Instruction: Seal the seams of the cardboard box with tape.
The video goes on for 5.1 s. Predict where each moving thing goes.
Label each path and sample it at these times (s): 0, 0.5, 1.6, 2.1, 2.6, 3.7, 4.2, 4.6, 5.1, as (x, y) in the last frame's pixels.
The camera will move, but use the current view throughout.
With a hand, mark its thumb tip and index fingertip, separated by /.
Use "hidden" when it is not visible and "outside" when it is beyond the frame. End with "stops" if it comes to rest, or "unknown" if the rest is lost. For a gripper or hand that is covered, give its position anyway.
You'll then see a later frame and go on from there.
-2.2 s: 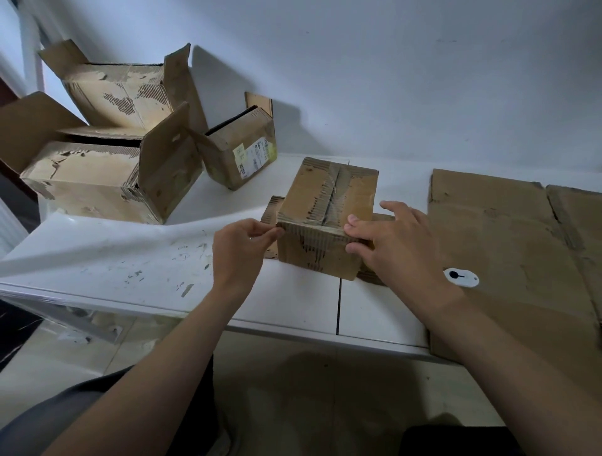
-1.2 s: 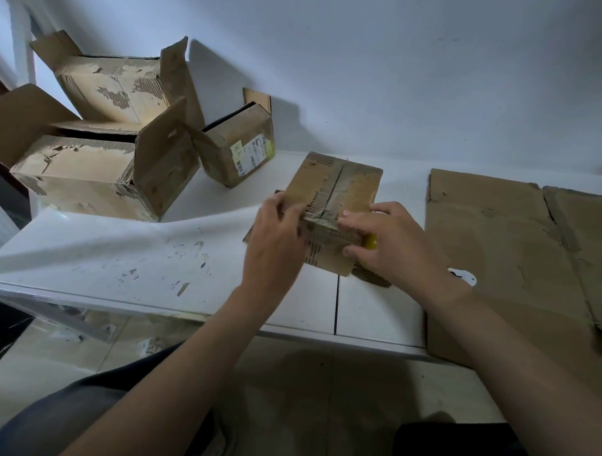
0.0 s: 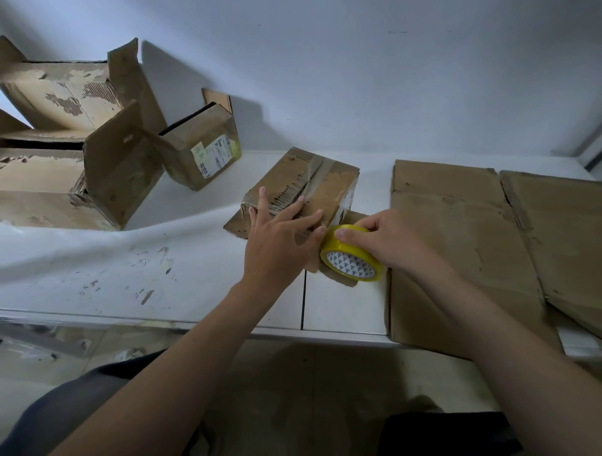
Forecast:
small taped cardboard box: (303, 199) (293, 199) (289, 200) (294, 198) (289, 205) stops
yellow tape roll: (351, 254) (300, 271) (301, 272) (299, 268) (304, 270) (315, 282) (318, 287) (321, 289) (322, 291)
small white oval cutter: (418, 264) (418, 264) (418, 264) (418, 264) (418, 264) (295, 239) (292, 247) (294, 249) (324, 236)
left hand: (323, 227)/(319, 210) (275, 239)/(281, 217) (267, 241)/(273, 214) (255, 225)/(266, 208) (293, 254)/(273, 253) (294, 259)/(286, 250) (294, 262)/(287, 254) (296, 265)/(290, 257) (301, 269)/(295, 259)
right hand: (335, 227)/(343, 239) (287, 248)/(302, 261) (290, 233)/(310, 257) (295, 239)/(304, 254) (317, 246)/(322, 254) (294, 248)/(285, 235) (290, 253)/(279, 247) (292, 254)/(283, 252) (328, 244)/(326, 240)

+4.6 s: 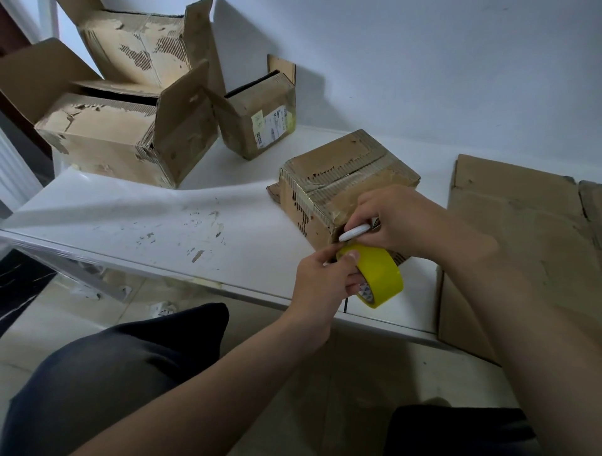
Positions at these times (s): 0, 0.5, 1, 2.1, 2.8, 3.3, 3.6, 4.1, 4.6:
small taped cardboard box: (344, 186) (344, 186) (344, 186) (345, 192) (344, 194) (327, 194) (290, 191) (291, 187) (319, 188)
yellow tape roll: (373, 275) (373, 278) (365, 284) (365, 287) (342, 296) (295, 253) (289, 253) (292, 257) (267, 229)
small white oval cutter: (357, 231) (388, 223) (441, 253) hidden hidden hidden hidden hidden hidden
left hand: (354, 247)/(345, 239) (358, 253)/(350, 242) (356, 254)/(352, 241) (355, 259)/(354, 251) (341, 264)/(343, 258) (289, 229)/(283, 214) (287, 232)/(275, 208) (289, 229)/(277, 207) (261, 203)/(250, 182)
right hand: (351, 236)/(342, 232) (388, 231)/(389, 227) (435, 242)/(438, 255) (337, 238)/(330, 206) (365, 191)/(361, 176) (366, 188)/(359, 185) (377, 176)/(360, 172) (350, 195)/(340, 162) (337, 213)/(351, 196)

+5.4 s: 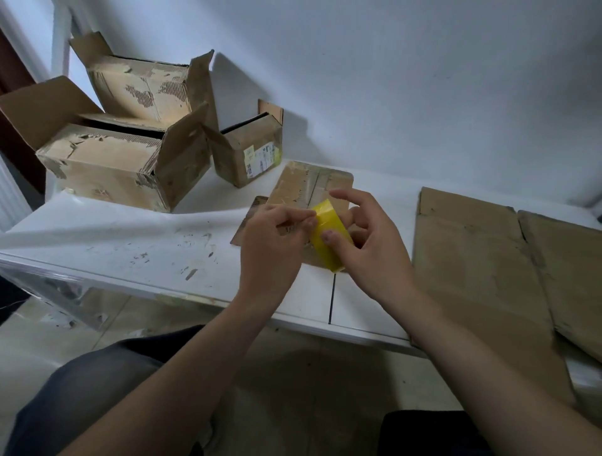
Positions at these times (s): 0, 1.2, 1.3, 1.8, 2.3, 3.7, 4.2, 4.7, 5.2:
yellow tape roll: (330, 235) (333, 242) (327, 236) (371, 234) (373, 227) (370, 233) (368, 231) (366, 232) (401, 224)
left hand: (312, 215)/(313, 208) (316, 215)/(315, 224) (312, 207)/(311, 214) (247, 188)/(249, 199) (252, 197)/(254, 201) (263, 209)/(250, 198) (357, 248)/(339, 214) (292, 199)/(282, 190) (307, 213)/(276, 199)
right hand: (323, 227)/(333, 190) (329, 229)/(320, 226) (326, 220)/(313, 222) (369, 249)/(353, 222) (366, 241)/(352, 225) (364, 245)/(352, 227) (362, 245)/(350, 225) (360, 247)/(351, 226) (327, 219)/(329, 199)

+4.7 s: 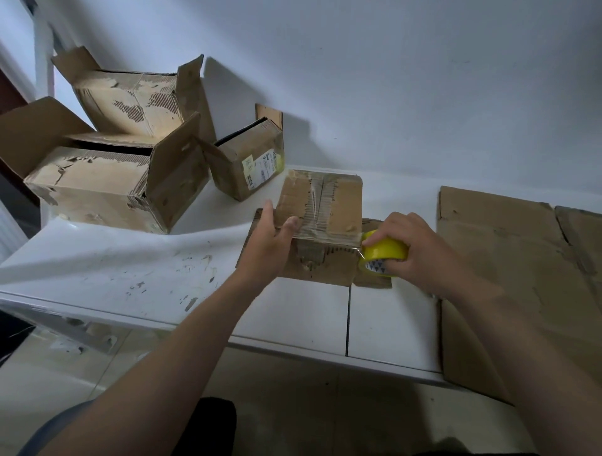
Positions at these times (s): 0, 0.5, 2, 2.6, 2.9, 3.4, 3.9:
small taped cardboard box: (318, 224) (317, 226) (327, 222) (308, 213) (314, 210) (313, 208) (327, 206)
yellow tape roll: (384, 252) (425, 242) (425, 242) (356, 261) (360, 265) (353, 264) (338, 277)
left hand: (296, 216)/(285, 205) (313, 231)/(278, 216) (300, 259)/(281, 222) (316, 230)/(317, 217) (327, 232)/(317, 220) (332, 238)/(314, 219) (316, 239)/(313, 219)
right hand: (377, 266)/(365, 245) (337, 240)/(338, 214) (348, 250)/(349, 238) (362, 240)/(367, 252) (364, 237)/(371, 260) (343, 230)/(356, 251) (329, 246)/(349, 270)

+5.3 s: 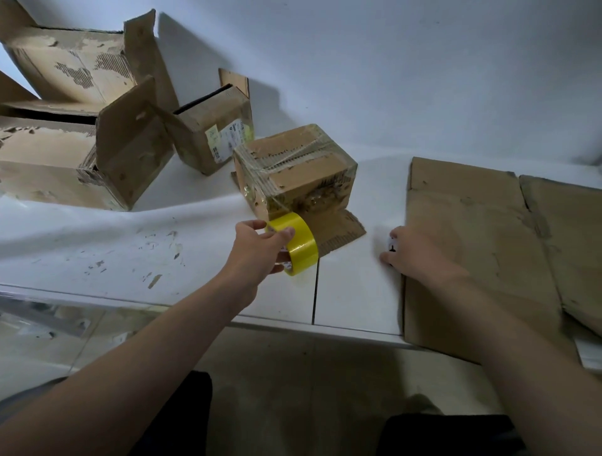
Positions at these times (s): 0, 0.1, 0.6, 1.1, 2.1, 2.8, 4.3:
yellow tape roll: (294, 244) (295, 243) (303, 249) (309, 258) (306, 259) (314, 258) (318, 271)
small white oval cutter: (393, 245) (387, 248) (300, 193) (285, 209) (290, 216) (304, 212) (351, 252)
left hand: (289, 224)/(267, 220) (289, 223)/(267, 219) (299, 230)/(281, 219) (299, 233)/(286, 226) (298, 237)/(286, 231) (306, 236)/(292, 229) (313, 247)/(301, 236)
right hand: (383, 255)/(395, 249) (373, 257)/(385, 246) (300, 199)/(294, 193) (289, 216)/(283, 208) (298, 216)/(290, 212) (310, 215)/(300, 206) (354, 254)/(349, 246)

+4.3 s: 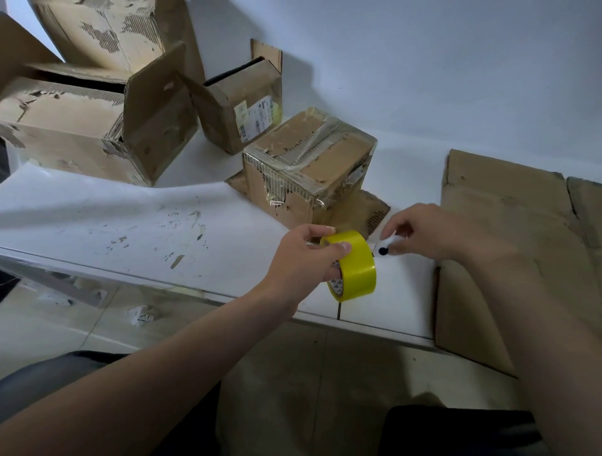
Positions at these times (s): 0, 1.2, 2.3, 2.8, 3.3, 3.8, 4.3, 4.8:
small taped cardboard box: (309, 171) (303, 163) (337, 142) stops
yellow tape roll: (349, 265) (278, 241) (338, 224) (347, 226) (340, 232) (349, 220) (349, 228) (343, 210)
left hand: (347, 240)/(335, 227) (280, 211)/(277, 198) (344, 209)/(342, 185) (347, 188)/(332, 180) (351, 185)/(337, 179) (343, 181)/(338, 183) (342, 177)/(340, 180) (347, 180)/(315, 179)
right hand: (385, 249)/(381, 240) (313, 190)/(305, 168) (349, 187)/(347, 188) (352, 174)/(357, 181) (344, 180)/(349, 190) (345, 179)/(348, 165) (350, 184)/(351, 175) (349, 186)/(350, 188)

